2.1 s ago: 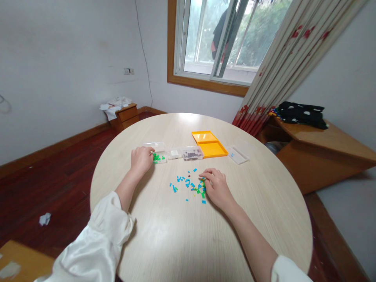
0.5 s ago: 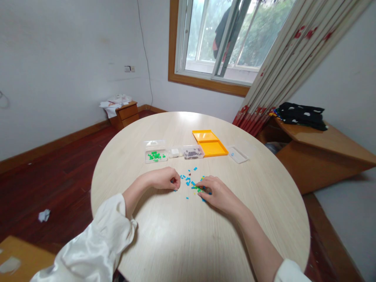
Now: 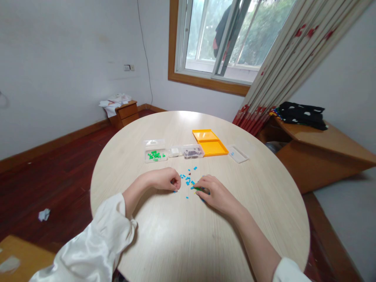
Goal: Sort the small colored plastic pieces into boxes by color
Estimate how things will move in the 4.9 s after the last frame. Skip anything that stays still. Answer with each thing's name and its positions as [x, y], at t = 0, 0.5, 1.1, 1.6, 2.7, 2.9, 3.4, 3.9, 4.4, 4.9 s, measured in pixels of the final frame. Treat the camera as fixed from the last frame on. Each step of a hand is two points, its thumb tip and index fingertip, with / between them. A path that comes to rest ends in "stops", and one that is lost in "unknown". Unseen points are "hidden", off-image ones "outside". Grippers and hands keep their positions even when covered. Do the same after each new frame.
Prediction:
left hand: [174, 189]/[176, 192] [173, 191]/[177, 195] [177, 195]/[176, 194] [173, 191]/[176, 195] [195, 182]/[196, 183] [192, 177]/[193, 177] [190, 172]/[190, 173] stops
right hand: [197, 192]/[192, 190] [200, 190]/[188, 189] [199, 190]/[188, 190] [198, 198]/[193, 199] [199, 179]/[194, 179] [202, 181]/[198, 182] [197, 191]/[194, 190] stops

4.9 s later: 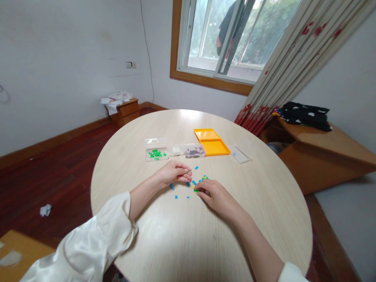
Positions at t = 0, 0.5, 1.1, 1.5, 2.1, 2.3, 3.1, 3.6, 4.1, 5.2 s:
bunch of green plastic pieces: [188, 173] [188, 173] [187, 175] [187, 175] [187, 176] [188, 176] [191, 179] [154, 149] [159, 154] hidden
left hand: [191, 171]/[190, 172] [189, 172]/[190, 172] [190, 172]/[192, 175] [191, 172]/[192, 175] [191, 172]/[192, 176] [191, 173]/[192, 176] [189, 172]/[196, 176] [149, 142]/[155, 142] [149, 142]/[151, 141] [191, 182]/[197, 184]
right hand: [198, 192]/[193, 192] [198, 192]/[193, 193] [199, 191]/[195, 193] [200, 190]/[197, 191] [202, 189]/[199, 189] [203, 188]/[200, 187] [201, 182]/[202, 183] [203, 180]/[205, 181] [217, 174]/[213, 174] [208, 185]/[203, 186]

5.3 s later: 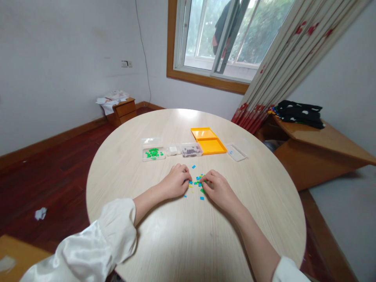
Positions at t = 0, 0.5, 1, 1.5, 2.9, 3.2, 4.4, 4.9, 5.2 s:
left hand: [188, 181]/[193, 183] [187, 183]/[192, 187] [200, 178]/[199, 178] [195, 175]/[192, 174] [188, 170]/[194, 175] [191, 174]/[196, 178] [189, 174]/[189, 172] [191, 176]/[197, 180] [191, 174]/[193, 173]
right hand: [204, 183]/[199, 184] [199, 185]/[196, 185] [198, 178]/[195, 177] [201, 182]/[199, 184] [204, 178]/[202, 182] [202, 176]/[198, 178] [206, 190]/[203, 190] [201, 181]/[200, 181] [209, 176]/[207, 175]

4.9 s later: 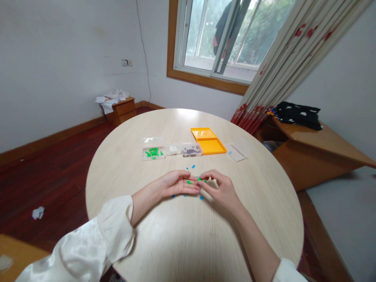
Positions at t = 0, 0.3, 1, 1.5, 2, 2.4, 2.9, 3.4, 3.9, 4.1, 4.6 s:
bunch of green plastic pieces: [190, 183] [186, 176] [181, 172] [181, 172] [181, 172] [180, 173] [180, 173] [183, 174] [182, 168] [157, 150] [145, 151]
left hand: [191, 176]/[197, 180] [191, 174]/[193, 173] [185, 169]/[190, 168] [185, 169]/[191, 169] [185, 168]/[190, 168] [185, 168]/[189, 167] [185, 168]/[189, 167] [185, 169]/[191, 170] [179, 163]/[187, 161] [156, 146]/[161, 142] [137, 143]/[142, 142]
right hand: [201, 181]/[200, 180] [209, 176]/[207, 175] [206, 182]/[204, 182] [208, 182]/[205, 183] [205, 181]/[202, 180] [201, 182]/[201, 181] [204, 180]/[202, 183] [206, 175]/[204, 178] [204, 173]/[198, 171] stops

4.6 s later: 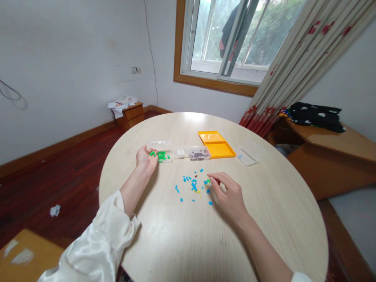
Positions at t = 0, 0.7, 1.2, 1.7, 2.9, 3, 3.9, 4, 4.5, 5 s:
bunch of green plastic pieces: [207, 183] [207, 183] [207, 183] [208, 181] hidden hidden [217, 173] [215, 174] [191, 171] [152, 154]
left hand: [146, 146]/[151, 146] [148, 147]/[150, 146] [197, 171]/[202, 171] [206, 179]/[211, 185] [207, 183]/[208, 183] [207, 183]/[209, 183] [196, 171]/[196, 168] [198, 177]/[200, 172] [193, 168]/[193, 163] [148, 145]/[147, 146]
right hand: [212, 178]/[206, 178] [219, 179]/[213, 179] [214, 181]/[211, 183] [211, 183]/[208, 184] [211, 182]/[209, 183] [211, 182]/[209, 183] [219, 175]/[215, 176] [217, 176]/[213, 177] [214, 178]/[207, 175] [213, 179]/[207, 175]

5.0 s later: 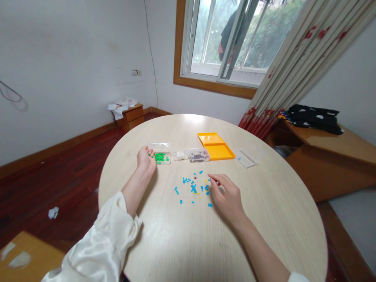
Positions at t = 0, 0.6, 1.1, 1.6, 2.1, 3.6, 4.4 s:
left hand: [148, 146]/[147, 148] [146, 145]/[149, 147] [148, 148]/[147, 149] [153, 151]/[149, 147] [154, 151]/[156, 148] [187, 160]/[187, 163] [187, 163]/[188, 165]
right hand: [213, 181]/[206, 177] [212, 181]/[206, 178] [206, 182]/[200, 180] [201, 184]/[195, 180] [197, 178]/[195, 180] [201, 163]/[197, 157] [196, 165]/[196, 158]

